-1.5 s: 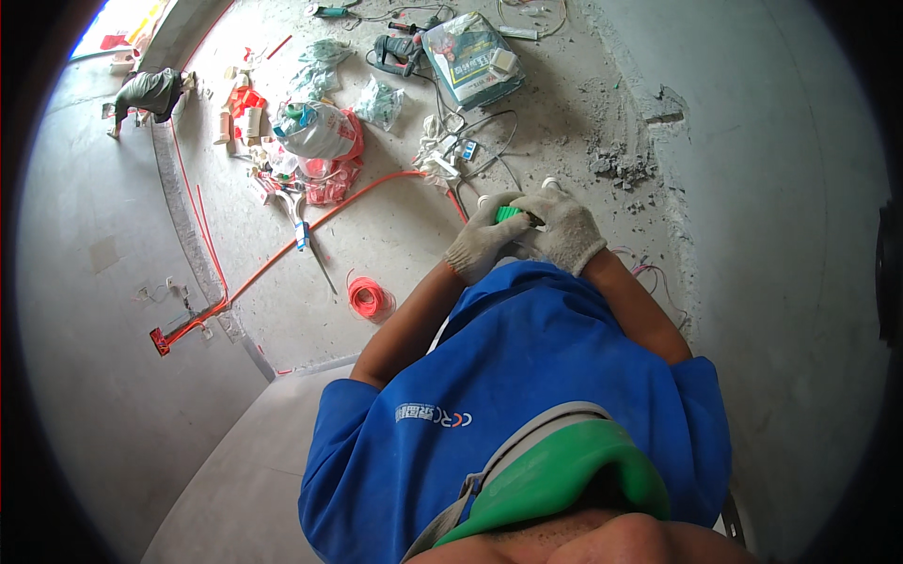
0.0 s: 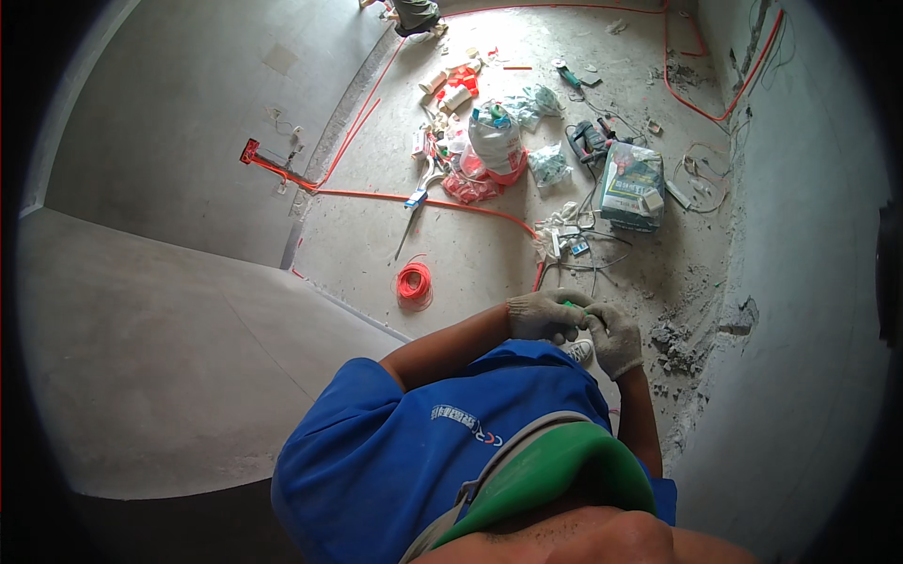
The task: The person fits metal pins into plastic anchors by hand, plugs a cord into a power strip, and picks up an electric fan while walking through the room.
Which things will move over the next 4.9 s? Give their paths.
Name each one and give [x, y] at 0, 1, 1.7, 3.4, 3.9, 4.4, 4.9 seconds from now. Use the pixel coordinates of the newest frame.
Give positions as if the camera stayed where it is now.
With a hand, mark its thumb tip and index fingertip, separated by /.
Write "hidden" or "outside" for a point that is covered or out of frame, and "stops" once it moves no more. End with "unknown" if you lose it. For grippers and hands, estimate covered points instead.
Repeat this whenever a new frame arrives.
handful of green plastic anchors: [573, 306] [455, 246] [391, 208] [336, 128] [346, 113] [341, 104] [333, 85]
left hand: [582, 319]/[593, 314] [461, 248]/[477, 243] [390, 207]/[404, 205] [336, 130]/[351, 126] [344, 116]/[360, 112] [343, 106]/[345, 107] [335, 85]/[335, 88]
right hand: [593, 319]/[593, 311] [471, 247]/[476, 248] [397, 207]/[404, 210] [338, 126]/[339, 136] [346, 114]/[352, 122] [415, 122]/[420, 127] [404, 90]/[408, 94]

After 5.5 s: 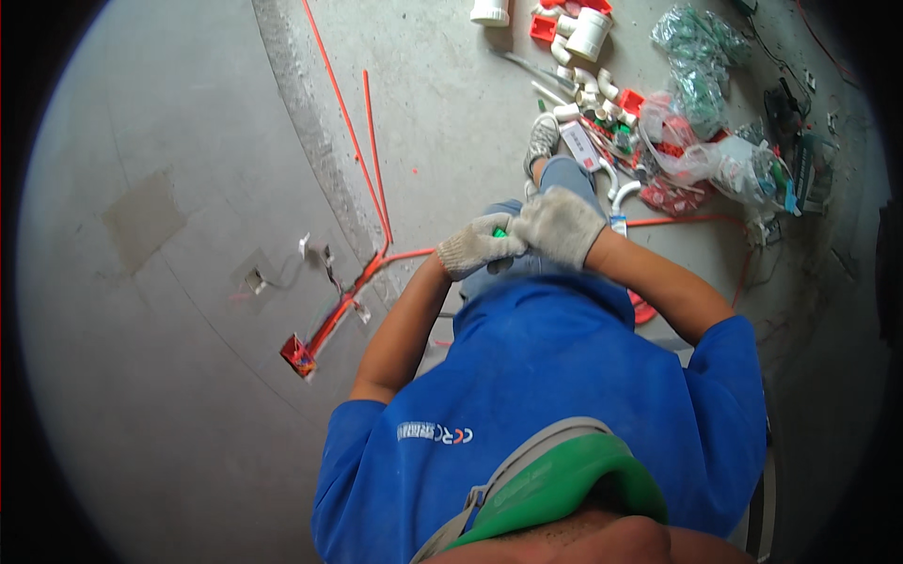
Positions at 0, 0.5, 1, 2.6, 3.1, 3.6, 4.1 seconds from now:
handful of green plastic anchors: [499, 234] [490, 131] [521, 81] [519, 37] [509, 47] [507, 51] [504, 54]
single thin metal pin: hidden hidden hidden hidden [562, 49] [528, 51] [533, 40]
left hand: [526, 252]/[521, 250] [502, 145]/[501, 144] [535, 76]/[531, 81] [526, 26]/[533, 29] [517, 40]/[519, 42] [516, 73]/[516, 76] [513, 50]/[518, 50]
right hand: [527, 242]/[533, 234] [542, 137]/[547, 150] [542, 84]/[544, 82] [594, 60]/[594, 55] [583, 37]/[585, 30] [536, 42]/[532, 37] [552, 31]/[547, 30]

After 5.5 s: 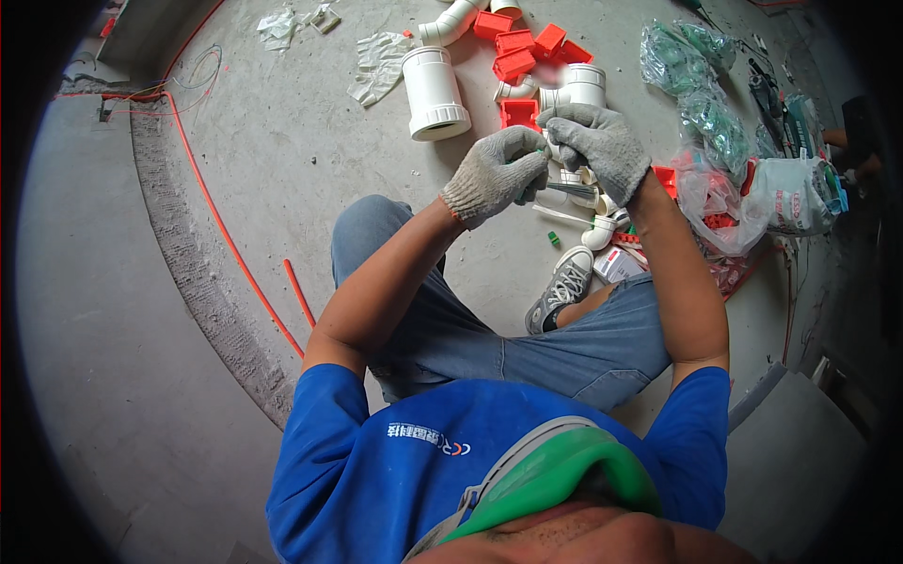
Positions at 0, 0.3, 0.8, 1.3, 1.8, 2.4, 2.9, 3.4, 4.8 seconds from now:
handful of green plastic anchors: [532, 183] [522, 182] [518, 168] [477, 131] [472, 132] [470, 133] [456, 128] [481, 149] [478, 142]
single thin metal pin: [547, 144] [545, 148] [538, 166] [512, 134] [512, 146] [499, 156] [491, 149] [514, 110] [516, 118]
left hand: [548, 158]/[547, 158] [537, 150]/[542, 149] [532, 139]/[540, 137] [471, 89]/[480, 87] [468, 96]/[471, 94] [471, 95]/[478, 92] [450, 90]/[458, 86] [487, 113]/[503, 102] [494, 121]/[499, 103]
right hand: [554, 124]/[541, 122] [550, 129]/[541, 128] [536, 160]/[531, 159] [537, 155]/[534, 163] [534, 161]/[535, 178] [515, 184]/[500, 194] [502, 174]/[492, 179] [549, 137]/[533, 113] [562, 145]/[547, 121]

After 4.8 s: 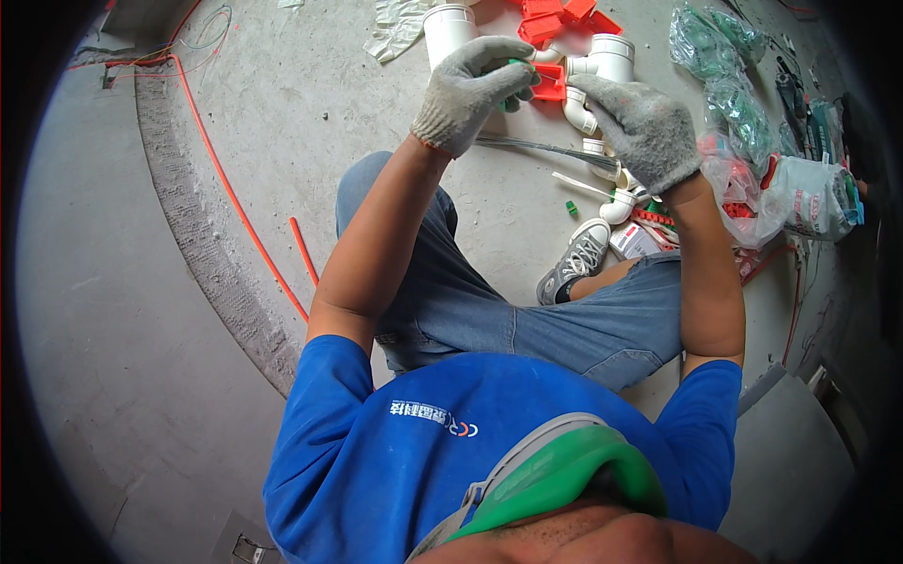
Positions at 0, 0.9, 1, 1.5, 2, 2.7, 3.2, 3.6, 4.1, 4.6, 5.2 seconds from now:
handful of green plastic anchors: [508, 96] [506, 93] [522, 106] [520, 108] [524, 144] [530, 123] [524, 114] [521, 108] [512, 117] [527, 114] [557, 109]
single thin metal pin: [550, 75] [535, 88] [512, 53] [515, 55] [559, 145] [556, 108] [548, 96] [532, 96] [545, 102] hidden hidden
left hand: [527, 75]/[532, 58] [514, 57]/[527, 52] [525, 66]/[537, 61] [537, 78]/[546, 78] [563, 120]/[560, 127] [546, 91]/[553, 92] [540, 86]/[545, 81] [529, 81]/[531, 78] [532, 86]/[543, 79] [520, 82]/[545, 78] [563, 68]/[577, 74]
right hand: [596, 108]/[583, 81] [561, 116]/[551, 123] [557, 121]/[547, 129] [557, 108]/[541, 117] [576, 100]/[548, 77] [569, 111]/[563, 110] [561, 100]/[551, 100] [557, 86]/[539, 107] [557, 109]/[545, 125] [565, 124]/[552, 139] [576, 133]/[561, 125]

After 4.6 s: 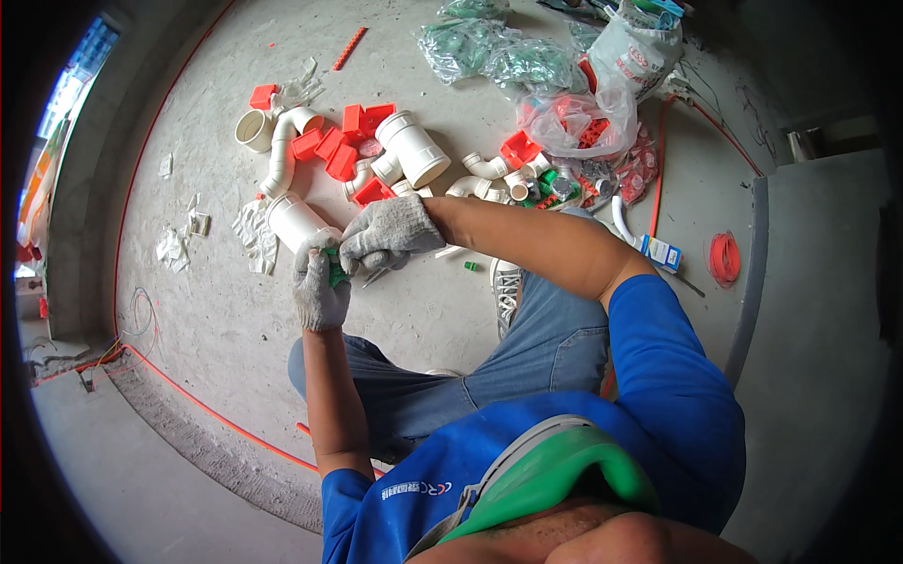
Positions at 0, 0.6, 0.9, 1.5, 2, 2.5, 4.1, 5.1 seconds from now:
handful of green plastic anchors: [336, 268] [347, 248] [379, 232] [590, 367] hidden hidden [334, 277] [308, 282]
bundle of thin metal pins: [381, 274] [381, 274] [381, 274] [381, 274] [381, 274] [381, 274] [381, 274] [383, 247]
left hand: [314, 256]/[328, 235] [326, 223]/[340, 215] [367, 198]/[376, 182] [543, 435]/[678, 352] [584, 369]/[670, 291] [489, 447]/[611, 351] [321, 256]/[323, 248] [279, 265]/[295, 254]
right hand: [350, 260]/[354, 274] [371, 251]/[361, 253] [423, 175]/[421, 181] [581, 317]/[576, 326] [661, 107]/[654, 112] [484, 239]/[476, 222] [470, 277]/[473, 261] [436, 225]/[433, 223]

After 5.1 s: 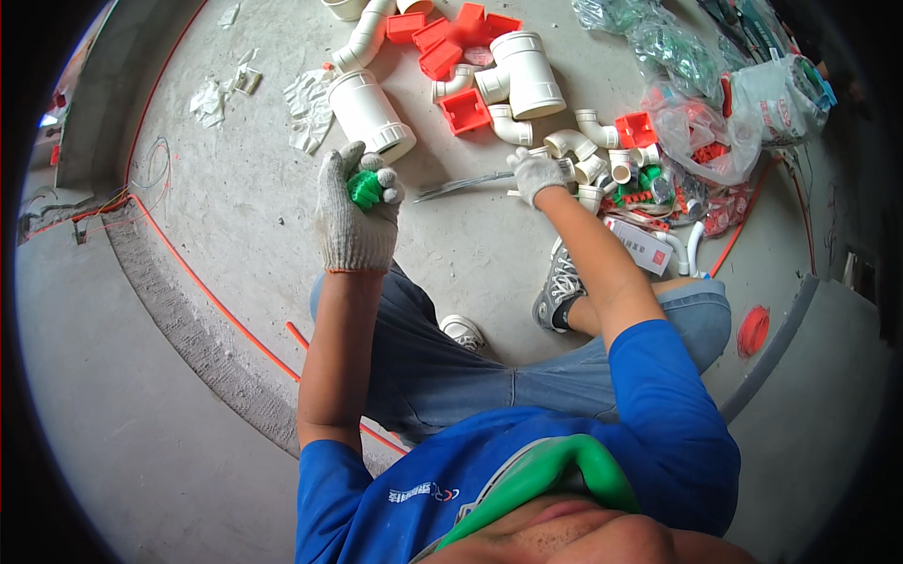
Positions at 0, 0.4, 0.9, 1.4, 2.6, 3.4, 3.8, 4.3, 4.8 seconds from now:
handful of green plastic anchors: [365, 188] [442, 209] [461, 192] [440, 194] [448, 253] hidden hidden hidden hidden
bundle of thin metal pins: [487, 180] [499, 157] [382, 175] [360, 185] [343, 207] [609, 410] [738, 498] [752, 429] [754, 339]
left hand: [334, 154]/[361, 147] [462, 177]/[468, 171] [462, 149]/[479, 162] [430, 146]/[445, 156] [416, 195]/[444, 208] [217, 527]/[237, 522] [42, 255]/[56, 252] unknown
right hand: [523, 167]/[519, 164] [525, 153]/[526, 147] [520, 185]/[511, 148] [500, 170]/[497, 141] [507, 195]/[497, 179] [831, 377]/[819, 386] [743, 506]/[731, 503] [660, 506]/[658, 502] [716, 396]/[685, 409]

